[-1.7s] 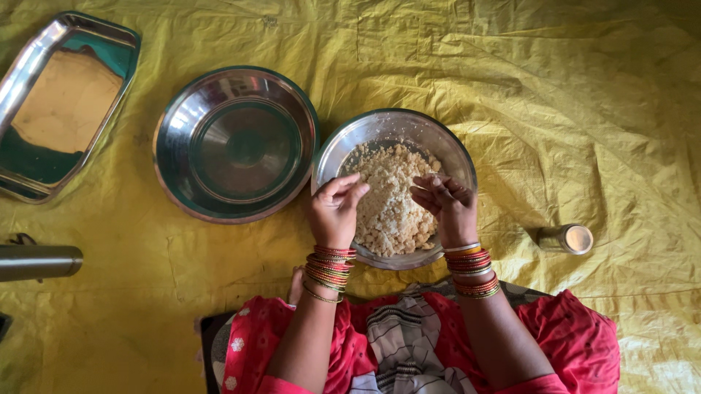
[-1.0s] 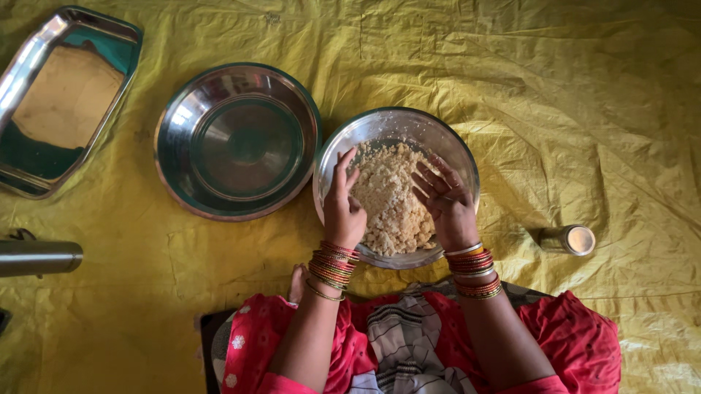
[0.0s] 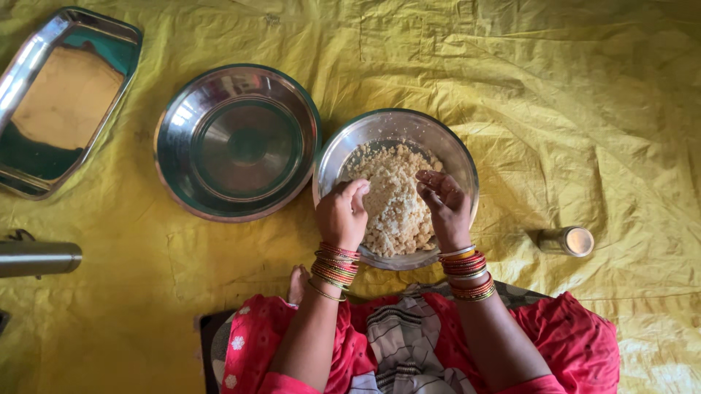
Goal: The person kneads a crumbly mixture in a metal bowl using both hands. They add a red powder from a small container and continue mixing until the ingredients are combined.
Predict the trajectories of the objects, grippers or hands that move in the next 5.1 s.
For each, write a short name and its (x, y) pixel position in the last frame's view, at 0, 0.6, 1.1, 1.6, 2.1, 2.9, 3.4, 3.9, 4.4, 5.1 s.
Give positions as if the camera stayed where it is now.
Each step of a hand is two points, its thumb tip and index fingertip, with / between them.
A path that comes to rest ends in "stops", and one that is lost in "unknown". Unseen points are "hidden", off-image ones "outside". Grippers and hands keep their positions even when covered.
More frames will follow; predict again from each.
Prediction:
lilac plastic spice container: hidden hidden hidden (16, 319) (16, 319) (16, 319) (16, 319) (16, 319) (16, 319) (11, 299)
left hand: (360, 188)/(366, 182) (366, 206)/(380, 197) (371, 198)/(372, 192) (368, 205)/(381, 179) (363, 205)/(374, 185) (361, 190)/(360, 192) (349, 200)/(364, 178) (349, 201)/(379, 179) (248, 175)/(241, 143) (49, 268)/(2, 270)
right hand: (422, 187)/(423, 173) (427, 186)/(432, 167) (405, 190)/(421, 160) (398, 197)/(409, 164) (406, 199)/(411, 180) (411, 198)/(415, 179) (413, 199)/(414, 178) (412, 199)/(415, 179) (416, 207)/(417, 189) (421, 206)/(422, 187)

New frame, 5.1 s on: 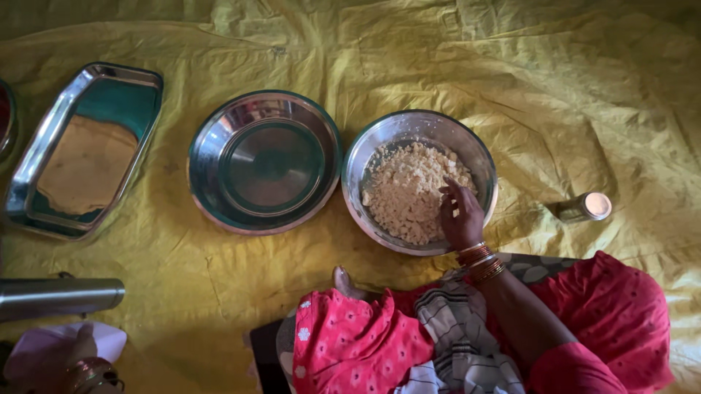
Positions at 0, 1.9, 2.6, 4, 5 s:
lilac plastic spice container: (66, 350) (226, 277) (232, 264) (222, 272) (276, 231)
purple plastic lid: (42, 355) (215, 267) (217, 258) (210, 316) (210, 316)
left hand: (94, 320)/(49, 328) (244, 272)/(190, 259) (239, 262)/(196, 253) (214, 292)/(214, 298) (245, 257)/(254, 251)
right hand: (447, 197)/(446, 178) (311, 236)/(300, 232) (262, 281)/(245, 275) (341, 231)/(333, 232) (437, 200)/(437, 184)

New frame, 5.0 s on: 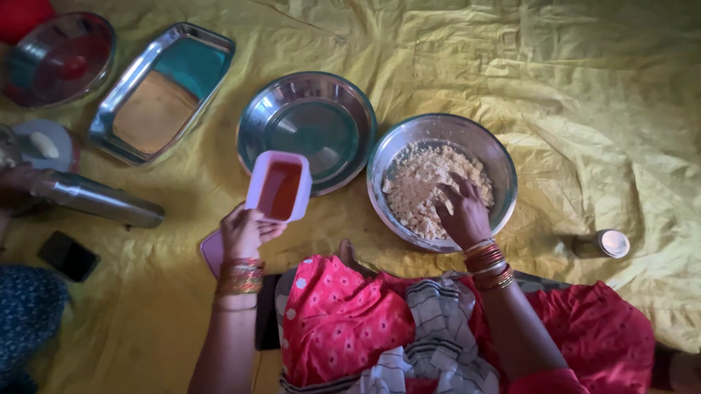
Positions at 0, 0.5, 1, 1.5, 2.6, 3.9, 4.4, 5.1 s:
lilac plastic spice container: (279, 187) (336, 181) (363, 186) (377, 178) (390, 146) (137, 290) (147, 294) (147, 294)
left hand: (254, 209)/(264, 206) (309, 194)/(320, 193) (341, 195)/(349, 195) (351, 184)/(366, 182) (366, 156)/(372, 158) (131, 301)/(143, 305) (104, 312)/(94, 319) (402, 168)/(424, 173)
right hand: (439, 197)/(442, 181) (447, 190)/(445, 176) (358, 189)/(351, 182) (366, 177)/(368, 178) (443, 97)/(439, 99) (452, 152)/(452, 154) (448, 150)/(449, 153) (430, 180)/(426, 180)

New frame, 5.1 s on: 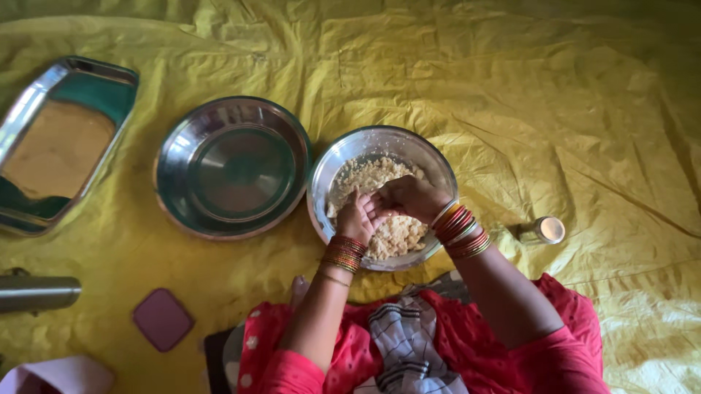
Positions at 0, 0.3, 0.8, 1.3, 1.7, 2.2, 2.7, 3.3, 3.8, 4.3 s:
steel mixing bowl with dough: (382, 197) (382, 197) (382, 197) (382, 197) (382, 197) (382, 197) (382, 197) (382, 197) (366, 211) (370, 205)
crumbly dough mixture: (381, 208) (381, 208) (388, 208) (388, 210) (387, 214) (386, 208) (387, 206) (389, 206) (366, 211) (374, 209)
left hand: (354, 189)/(377, 191) (364, 188)/(374, 192) (368, 221)/(371, 188) (370, 227)/(372, 189) (369, 209)/(372, 188) (362, 229)/(373, 183) (362, 218)/(374, 197) (370, 205)/(358, 193) (351, 194)/(350, 191) (356, 189)/(357, 185)
right hand: (385, 203)/(381, 202) (387, 182)/(385, 185) (406, 233)/(401, 189) (400, 232)/(387, 191) (401, 206)/(395, 181) (387, 251)/(383, 189) (393, 222)/(378, 194) (393, 210)/(392, 174) (355, 247)/(360, 208) (384, 195)/(365, 192)

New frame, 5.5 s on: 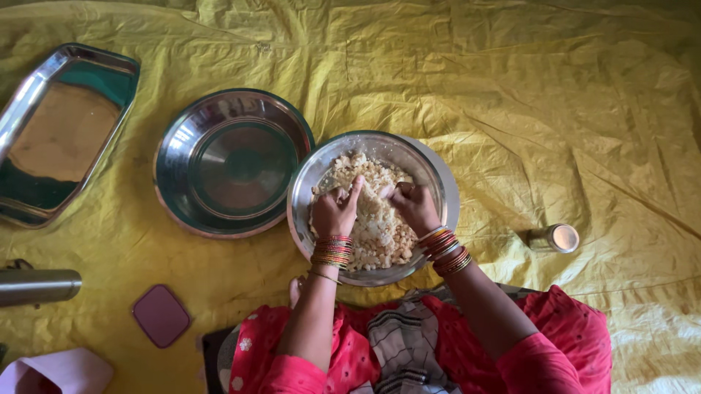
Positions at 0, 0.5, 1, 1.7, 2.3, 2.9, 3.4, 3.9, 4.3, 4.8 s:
steel mixing bowl with dough: (366, 208) (363, 208) (422, 207) (413, 210) (409, 205) (408, 204) (403, 204) (400, 205) (398, 207) (401, 203)
crumbly dough mixture: (368, 212) (366, 211) (420, 215) (414, 218) (411, 218) (405, 207) (401, 205) stops
left hand: (358, 182)/(345, 208) (358, 191)/(332, 187) (370, 184)/(366, 172) (363, 182)/(364, 178) (365, 185)/(362, 176) (400, 200)/(365, 181) (383, 194)/(368, 178) (364, 186)/(364, 180) (360, 185)/(363, 180) (371, 192)/(366, 178)
right hand: (392, 190)/(393, 191) (399, 194)/(404, 196) (385, 195)/(410, 148) (395, 236)/(382, 193) (392, 192)/(385, 166) (402, 240)/(406, 177) (392, 224)/(387, 193) (374, 228)/(385, 183) (367, 244)/(370, 207) (408, 194)/(405, 183)

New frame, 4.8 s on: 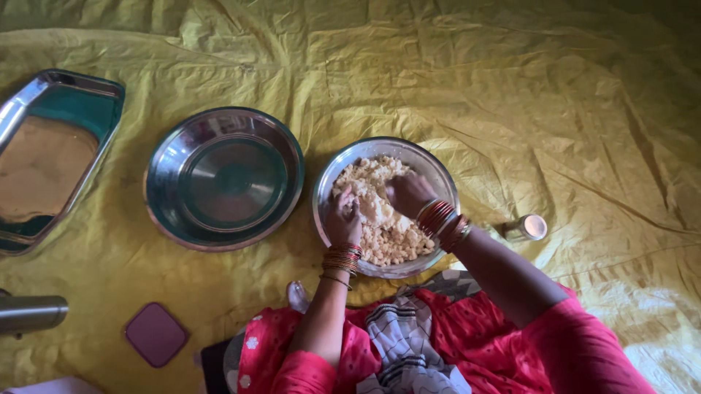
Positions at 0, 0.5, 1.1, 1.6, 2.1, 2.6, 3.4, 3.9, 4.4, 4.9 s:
steel mixing bowl with dough: (386, 207) (383, 205) (385, 206) (387, 212) (386, 212) (387, 214) (389, 228) (391, 218) (386, 222) (387, 223)
crumbly dough mixture: (383, 210) (380, 205) (381, 209) (383, 213) (382, 216) (380, 217) (390, 229) (385, 223) stops
left hand: (356, 199)/(351, 187) (365, 201)/(348, 189) (357, 195)/(346, 188) (354, 206)/(344, 188) (349, 193)/(346, 187) (362, 198)/(334, 189) (350, 196)/(348, 184) (372, 203)/(352, 179) (368, 199)/(343, 185) (361, 195)/(361, 190)
right hand: (391, 200)/(387, 189) (411, 247)/(406, 221) (394, 200)/(402, 176) (359, 245)/(364, 213) (393, 205)/(400, 188) (378, 171)/(381, 160) (357, 251)/(363, 212) (384, 222)/(375, 194) (385, 219)/(391, 198) (376, 207)/(380, 194)

